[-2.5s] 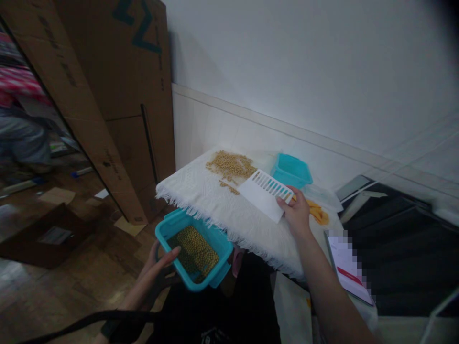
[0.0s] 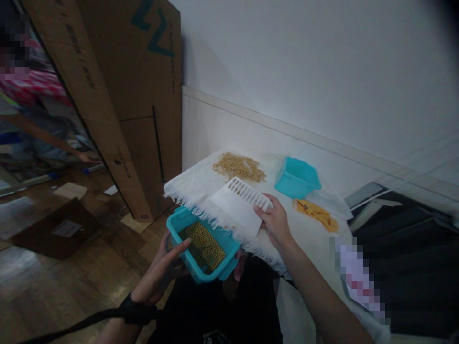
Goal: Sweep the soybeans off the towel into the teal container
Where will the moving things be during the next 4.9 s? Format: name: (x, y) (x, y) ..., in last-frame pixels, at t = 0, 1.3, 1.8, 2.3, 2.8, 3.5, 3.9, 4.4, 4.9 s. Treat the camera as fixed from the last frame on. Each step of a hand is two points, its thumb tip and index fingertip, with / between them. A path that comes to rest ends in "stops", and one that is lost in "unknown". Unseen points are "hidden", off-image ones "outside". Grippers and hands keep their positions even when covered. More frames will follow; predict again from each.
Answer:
teal container with side latches: (204, 244) (205, 248) (205, 249) (206, 252) stops
white slotted plastic scraper: (240, 205) (271, 202) (269, 189) (271, 185) (260, 183) (266, 193) (264, 194) stops
right hand: (252, 206)/(261, 197) (282, 205)/(291, 195) (279, 192)/(289, 184) (280, 188)/(289, 180) (270, 189)/(276, 179) (276, 198)/(284, 187) (274, 199)/(282, 188) (273, 197)/(281, 186) (272, 201)/(279, 190)

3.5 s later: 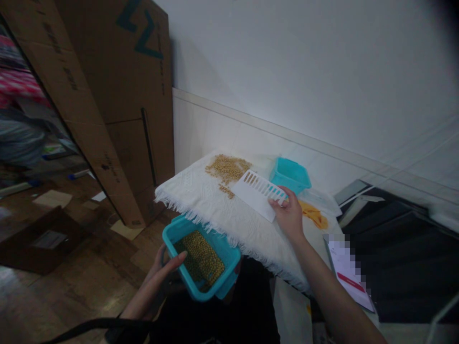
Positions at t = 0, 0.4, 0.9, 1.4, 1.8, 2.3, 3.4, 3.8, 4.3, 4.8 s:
white slotted plastic scraper: (258, 194) (257, 196) (256, 194) (255, 197) (256, 201) (250, 205) (253, 186) (248, 176) (238, 175) (235, 186)
right hand: (269, 199)/(276, 187) (266, 200)/(274, 189) (266, 198)/(273, 186) (264, 202)/(271, 191) (267, 207)/(275, 196) (262, 210)/(268, 199) (265, 196)/(266, 187) (260, 183)/(264, 177) (248, 176)/(250, 177) (248, 188)/(246, 190)

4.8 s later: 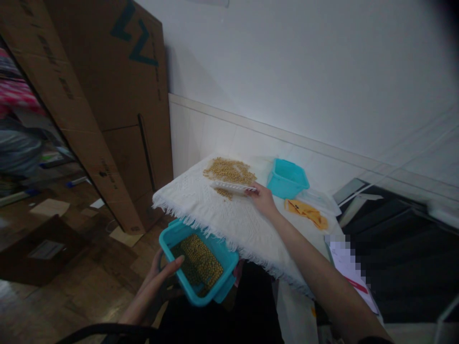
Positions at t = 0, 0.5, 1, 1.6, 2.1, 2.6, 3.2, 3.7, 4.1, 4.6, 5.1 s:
white slotted plastic scraper: (233, 189) (236, 200) (220, 189) (252, 202) (258, 199) (252, 204) (261, 209) (260, 217) (266, 220) (264, 233) (262, 236)
left hand: (186, 252)/(171, 242) (185, 252)/(170, 241) (187, 253)/(172, 242) (186, 255)/(169, 243) (188, 257)/(172, 247) (190, 256)/(174, 244) (190, 257)/(174, 244) stops
right hand: (246, 191)/(245, 192) (253, 199)/(250, 199) (228, 192)/(231, 191) (262, 205)/(265, 203) (271, 208)/(271, 210) (267, 211)/(266, 212) (273, 216)/(273, 217) (274, 224)/(271, 224) (279, 229)/(278, 228) (280, 242)/(278, 240) (279, 248)/(276, 246)

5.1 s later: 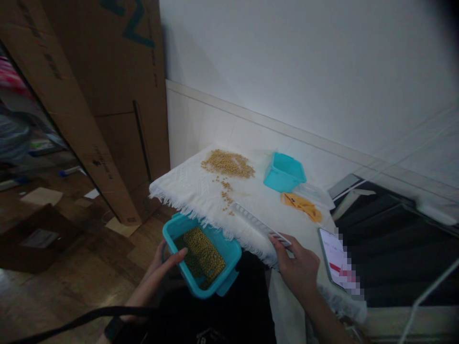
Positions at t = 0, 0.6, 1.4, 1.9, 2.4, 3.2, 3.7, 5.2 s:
white slotted plastic scraper: (259, 226) (252, 239) (256, 210) (253, 213) (248, 221) (257, 208) (255, 212) (251, 204)
right hand: (275, 237)/(272, 236) (271, 246)/(263, 243) (271, 219)/(271, 219) (267, 221)/(266, 221) (264, 228)/(260, 229) (270, 218)/(270, 220) (267, 220)/(267, 222) (264, 217)/(264, 218)

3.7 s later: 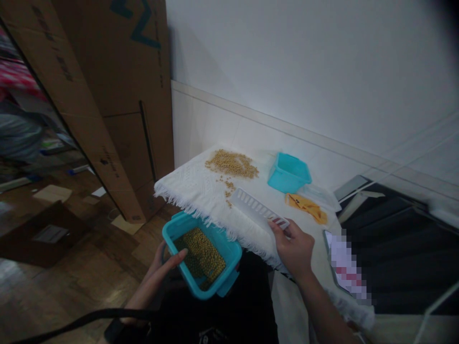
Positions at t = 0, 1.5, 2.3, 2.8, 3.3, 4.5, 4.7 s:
teal container with side latches: (202, 255) (203, 251) (203, 251) (199, 246) stops
white slotted plastic scraper: (258, 212) (255, 204) (251, 203) (243, 206) (236, 222) (246, 194) (243, 194)
right hand: (271, 221)/(271, 222) (267, 217)/(267, 218) (264, 211)/(264, 214) (257, 213)/(255, 213) (254, 227)/(248, 225) (259, 204)/(258, 204) (255, 205)/(254, 205)

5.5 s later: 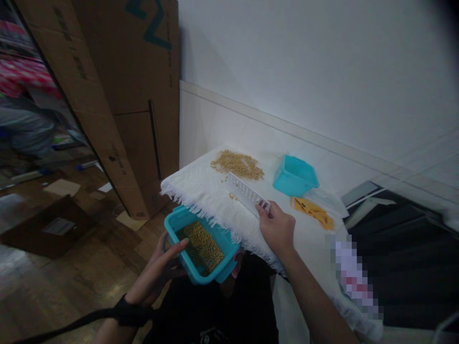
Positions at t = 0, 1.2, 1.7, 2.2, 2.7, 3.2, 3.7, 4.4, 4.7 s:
white slotted plastic scraper: (247, 195) (240, 208) (235, 229) (271, 202) (269, 188) (253, 180) (249, 177) (238, 174) (237, 179)
right hand: (259, 205)/(257, 205) (254, 215)/(250, 214) (252, 234)/(242, 232) (280, 213)/(280, 213) (278, 196)/(278, 195) (264, 188)/(264, 190) (259, 182)/(260, 183) (249, 179)/(250, 178) (247, 184)/(248, 184)

